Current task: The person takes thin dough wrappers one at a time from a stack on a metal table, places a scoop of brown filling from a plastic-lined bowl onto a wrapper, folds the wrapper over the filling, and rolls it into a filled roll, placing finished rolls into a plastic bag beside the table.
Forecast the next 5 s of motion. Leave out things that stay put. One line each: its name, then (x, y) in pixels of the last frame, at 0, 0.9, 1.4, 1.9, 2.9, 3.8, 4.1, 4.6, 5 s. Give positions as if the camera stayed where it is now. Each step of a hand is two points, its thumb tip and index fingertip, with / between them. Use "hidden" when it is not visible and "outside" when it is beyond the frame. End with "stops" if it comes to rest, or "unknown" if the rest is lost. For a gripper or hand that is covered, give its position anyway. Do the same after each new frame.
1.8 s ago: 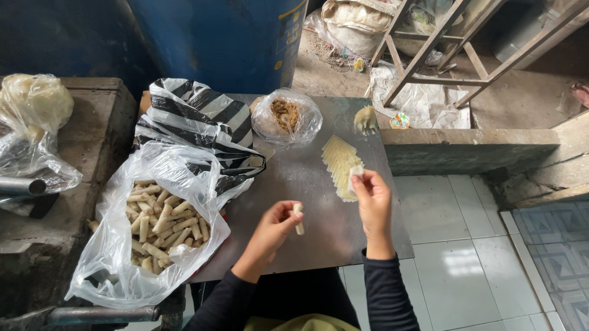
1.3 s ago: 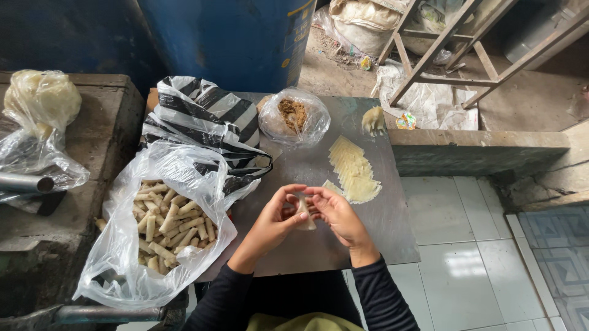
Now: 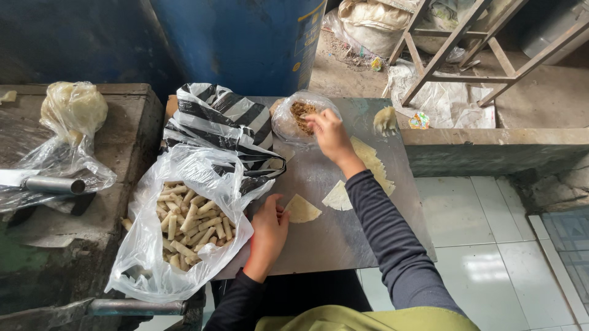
small clear plastic spoon: (306, 120) (324, 121) (318, 202) (312, 215) (335, 143) (313, 124) stops
left hand: (287, 212)/(281, 197) (285, 214)/(280, 202) (290, 215)/(286, 202) (293, 215)/(288, 202) (292, 217)/(291, 203) (303, 212)/(300, 208) (304, 214)/(302, 211) (300, 225)/(303, 213) (296, 216)/(300, 212)
right hand: (310, 123)/(307, 118) (352, 115)/(340, 119) (350, 195)/(338, 198) (335, 224)/(329, 220) (361, 152)/(351, 150) (326, 210)/(328, 208) (323, 209)/(325, 207) (312, 217)/(310, 207) (308, 223)/(306, 211)

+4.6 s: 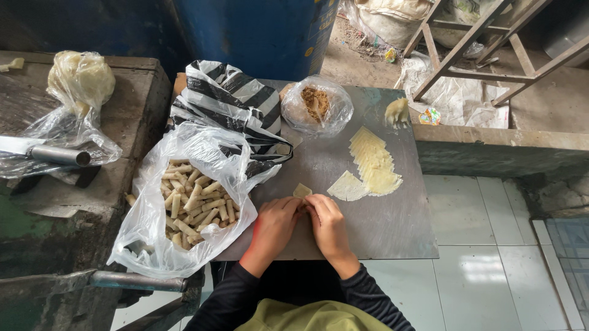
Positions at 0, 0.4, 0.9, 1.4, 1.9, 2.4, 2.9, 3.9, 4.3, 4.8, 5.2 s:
thin dough wrapper: (347, 188) (347, 188) (347, 188) (347, 188) (347, 188) (347, 188) (338, 197) (321, 196) (323, 188) (312, 195) (311, 198)
small clear plastic spoon: (319, 110) (319, 110) (319, 110) (319, 110) (319, 110) (319, 110) (319, 110) (319, 112) (325, 103) (334, 105) (329, 185)
left hand: (297, 214)/(301, 202) (294, 205)/(298, 201) (298, 200)/(299, 199) (300, 211)/(300, 208) (303, 207)/(298, 203) (295, 192)/(286, 185) (304, 187)/(294, 183) (305, 209)/(300, 205) (311, 191)/(304, 189) (297, 200)/(290, 187) (292, 203)/(288, 192)
right hand: (310, 207)/(308, 197) (306, 213)/(304, 201) (308, 201)/(308, 194) (312, 209)/(310, 205) (309, 204)/(312, 198) (308, 188)/(313, 181) (329, 199)/(338, 190) (321, 116)/(325, 107) (334, 94)/(331, 96) (362, 103)/(354, 103) (358, 178)/(350, 179)

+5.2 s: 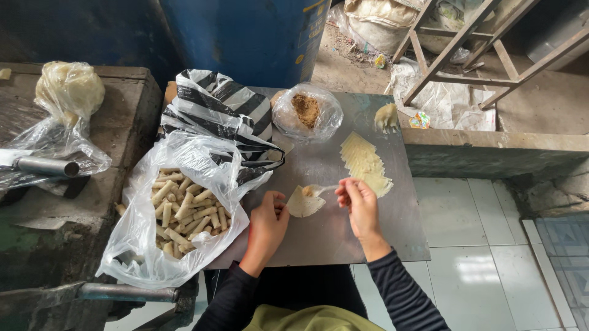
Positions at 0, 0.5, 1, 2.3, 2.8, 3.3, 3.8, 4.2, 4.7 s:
small clear plastic spoon: (322, 189) (313, 206) (324, 212) (307, 121) stops
left hand: (286, 208)/(281, 197) (291, 209)/(286, 199) (292, 208)/(287, 198) (298, 211)/(292, 203) (300, 215)/(297, 212) (297, 218)/(299, 212) (304, 212)/(299, 208) (302, 209)/(298, 207) (305, 209)/(295, 205)
right hand: (350, 181)/(342, 182) (335, 212)/(329, 209) (345, 225)/(337, 221) (320, 206)/(324, 202) (312, 213)/(312, 203) (310, 213)/(304, 204) (308, 206)/(306, 203) (309, 206)/(309, 201) (307, 206)/(311, 202)

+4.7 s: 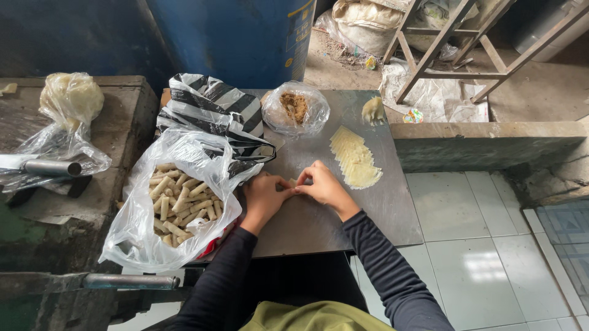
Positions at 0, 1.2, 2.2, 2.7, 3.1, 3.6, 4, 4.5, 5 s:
thin dough wrapper: (293, 188) (289, 182) (137, 198) hidden hidden hidden hidden hidden hidden
thin dough wrapper: hidden hidden (359, 178) (355, 177) (360, 171) (350, 149) (309, 167) (307, 164) (305, 164)
left hand: (295, 192)/(286, 189) (282, 176)/(272, 169) (147, 206)/(134, 213) (332, 194)/(340, 187) (348, 181)/(347, 180) (317, 162)/(318, 162) (298, 168)/(292, 162) stops
right hand: (297, 190)/(301, 186) (293, 174)/(298, 170) (352, 185)/(354, 181) (350, 181)/(353, 179) (368, 164)/(368, 166) (352, 141)/(351, 143) (313, 131)/(317, 125) (286, 111)/(283, 101) (284, 122)/(281, 109)

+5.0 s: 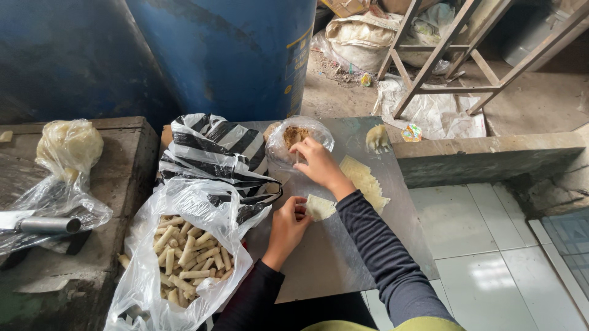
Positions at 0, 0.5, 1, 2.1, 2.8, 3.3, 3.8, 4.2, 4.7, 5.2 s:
small clear plastic spoon: (298, 151) (302, 141) (306, 144) (314, 142) (326, 207) (322, 213) (337, 212) (311, 142) (303, 146) (303, 146)
left hand: (311, 216)/(305, 201) (309, 214)/(304, 201) (304, 212)/(300, 200) (304, 213)/(299, 200) (303, 213)/(298, 200) (304, 213)/(298, 201) (311, 215)/(300, 199) (311, 218)/(302, 199) (314, 215)/(310, 207) (317, 218)/(315, 216)
right hand: (295, 164)/(292, 151) (303, 131)/(304, 131) (317, 139)/(314, 139) (333, 137)/(327, 137) (350, 206)/(343, 204) (346, 224)/(338, 221) (361, 219)/(356, 215) (326, 154)/(328, 141) (339, 214)/(342, 207) (338, 210)/(341, 208)

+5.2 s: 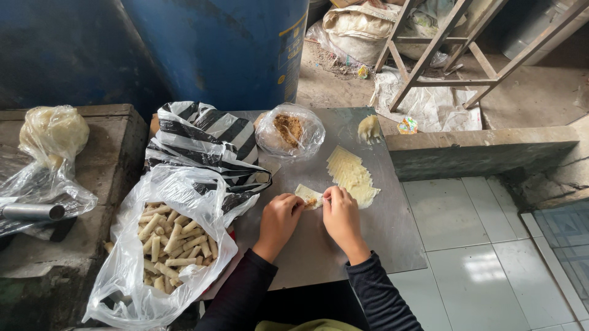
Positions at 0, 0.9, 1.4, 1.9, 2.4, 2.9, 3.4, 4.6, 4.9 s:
thin dough wrapper: (309, 198) (305, 199) (307, 201) (307, 198) (307, 197) (308, 194) (309, 192) (156, 228) hidden
left hand: (302, 206)/(300, 204) (305, 209)/(300, 206) (304, 202)/(301, 200) (306, 202)/(300, 201) (305, 203)/(301, 202) (304, 200)/(301, 198) (304, 196)/(302, 195) (165, 231)/(150, 239) (244, 235)/(240, 221)
right hand: (324, 198)/(326, 196) (312, 209)/(307, 204) (310, 201)/(310, 197) (312, 200)/(315, 197) (314, 202)/(316, 198) (314, 198)/(316, 194) (313, 192)/(315, 191) (360, 211)/(363, 209) (369, 196)/(370, 196)

